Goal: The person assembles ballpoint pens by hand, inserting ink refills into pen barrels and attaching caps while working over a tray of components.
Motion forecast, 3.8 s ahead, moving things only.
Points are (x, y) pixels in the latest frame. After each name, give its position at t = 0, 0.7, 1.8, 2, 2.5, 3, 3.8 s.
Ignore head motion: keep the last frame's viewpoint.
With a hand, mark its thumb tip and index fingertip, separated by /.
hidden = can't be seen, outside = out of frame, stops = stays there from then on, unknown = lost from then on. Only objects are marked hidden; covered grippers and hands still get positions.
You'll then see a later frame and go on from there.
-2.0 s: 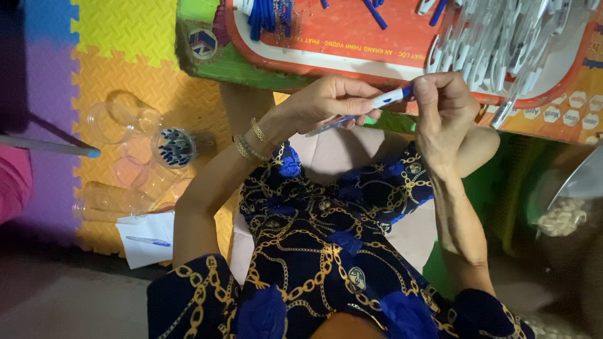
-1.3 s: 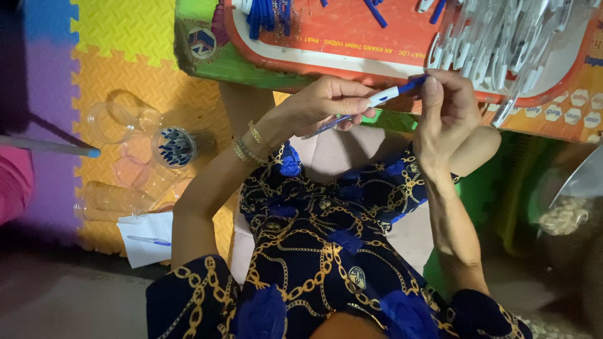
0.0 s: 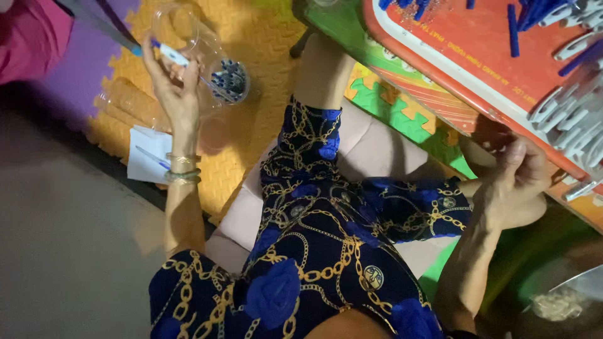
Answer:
assembled white and blue pen: (172, 56) (222, 91) hidden hidden hidden hidden hidden
left hand: (194, 58)/(151, 34) (222, 104)/(226, 107) (252, 95)/(236, 71) (262, 96)/(240, 73) (337, 14)/(331, 15) (452, 5)/outside outside
right hand: (521, 146)/(506, 143) (512, 151)/(503, 144) (570, 58)/(576, 50) (568, 58)/(568, 58) (567, 13)/(583, 3) outside outside

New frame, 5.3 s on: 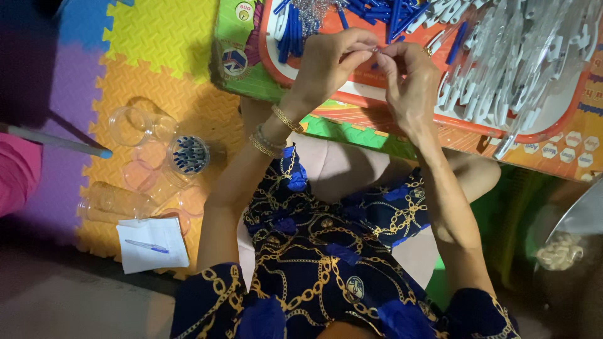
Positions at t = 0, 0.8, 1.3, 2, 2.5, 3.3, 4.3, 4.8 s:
small metal spring: (376, 50) (385, 47) (387, 48) (387, 56) (384, 58) hidden (366, 46) (365, 46)
left hand: (370, 53)/(376, 41) (380, 50)/(374, 39) (383, 51)/(376, 42) (382, 57)/(378, 44) (381, 59)/(373, 50) (318, 38)/(321, 33) (356, 40)/(356, 37) (357, 43)/(356, 42)
right hand: (381, 54)/(382, 54) (395, 51)/(392, 55) (394, 53)/(395, 54) (395, 53)/(389, 57) (386, 63)/(385, 60) (365, 33)/(378, 29) (448, 62)/(455, 64) (436, 69)/(441, 72)

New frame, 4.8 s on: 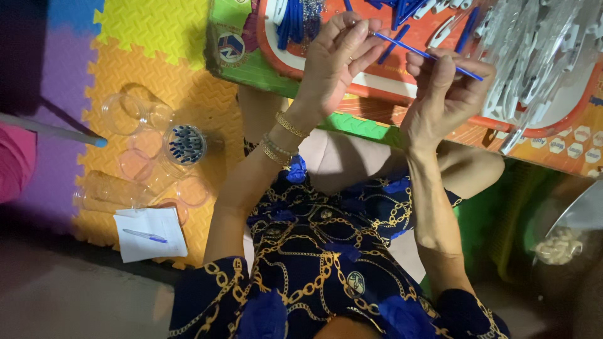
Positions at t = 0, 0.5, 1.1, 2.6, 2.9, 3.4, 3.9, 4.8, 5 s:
thin blue ink refill: (427, 56) (420, 57) (378, 18) (379, 9) (398, 18) hidden hidden hidden hidden
small metal spring: (371, 33) (376, 61) (370, 45) hidden hidden hidden hidden hidden hidden
clear pen barrel with white clip: hidden hidden hidden (396, 41) (400, 39) (344, 48) (316, 101) (360, 101) (363, 100)
blue plastic pen plunger: (394, 44) (394, 44) (394, 44) (394, 44) (394, 44) (394, 44) (396, 49) (415, 83) (417, 88)
left hand: (362, 30)/(361, 29) (378, 67)/(379, 65) (374, 51)/(352, 61) (387, 30)/(396, 19) (405, 26)/(404, 17) (341, 24)/outside (323, 79)/(331, 67) (373, 108)/(382, 77) (372, 106)/(383, 76)
right hand: (447, 60)/(452, 63) (428, 48)/(436, 56) (422, 29)/(424, 19) (393, 47)/(402, 39) (397, 41)/(402, 30) (438, 27)/(442, 17) (399, 32)/(394, 37) (415, 86)/(415, 78) (417, 89)/(417, 80)

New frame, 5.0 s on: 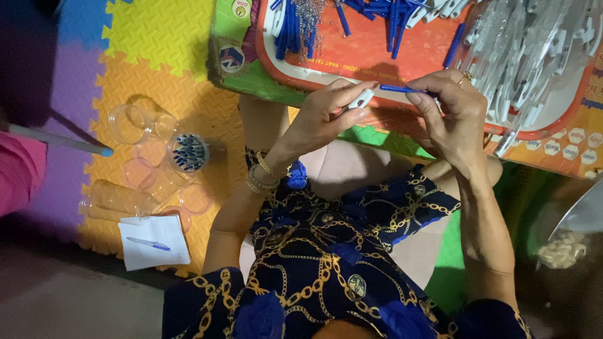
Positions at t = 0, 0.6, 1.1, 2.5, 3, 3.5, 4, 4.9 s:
clear pen barrel with white clip: (356, 104) (350, 99) (356, 102) (385, 88) (382, 96) (377, 102) (375, 104) (370, 110)
blue plastic pen plunger: (403, 89) (399, 101) (408, 95) (457, 88) (443, 100) (431, 106) (426, 108) (408, 115)
left hand: (365, 109)/(375, 80) (376, 104)/(373, 105) (374, 113)/(387, 81) (391, 95)/(403, 79) (387, 100)/(400, 92) (381, 106)/(393, 92) (378, 110)/(386, 104) (374, 119)/(388, 109)
right hand: (409, 92)/(409, 84) (409, 106)/(418, 96) (436, 92)/(436, 93) (486, 90)/(500, 91) (474, 100)/(479, 101) (461, 107)/(462, 106) (451, 109)/(457, 107) (423, 117)/(426, 116)

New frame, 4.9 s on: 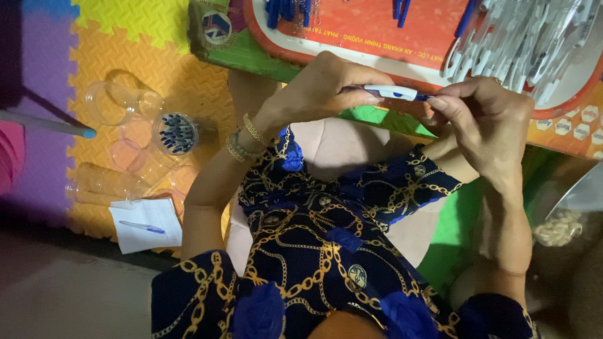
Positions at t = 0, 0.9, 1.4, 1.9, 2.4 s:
clear pen barrel with white clip: (375, 90) (223, 93) (139, 145) (168, 135) hidden
blue plastic pen plunger: (420, 97) (197, 134) (125, 146) hidden hidden
left hand: (379, 100)/(395, 89) (236, 106)/(238, 102) (154, 133)/(139, 131) (178, 138)/(176, 136) (268, 45)/(274, 32)
right hand: (434, 98)/(437, 97) (415, 57)/(422, 56) outside outside (438, 25)/(448, 16)

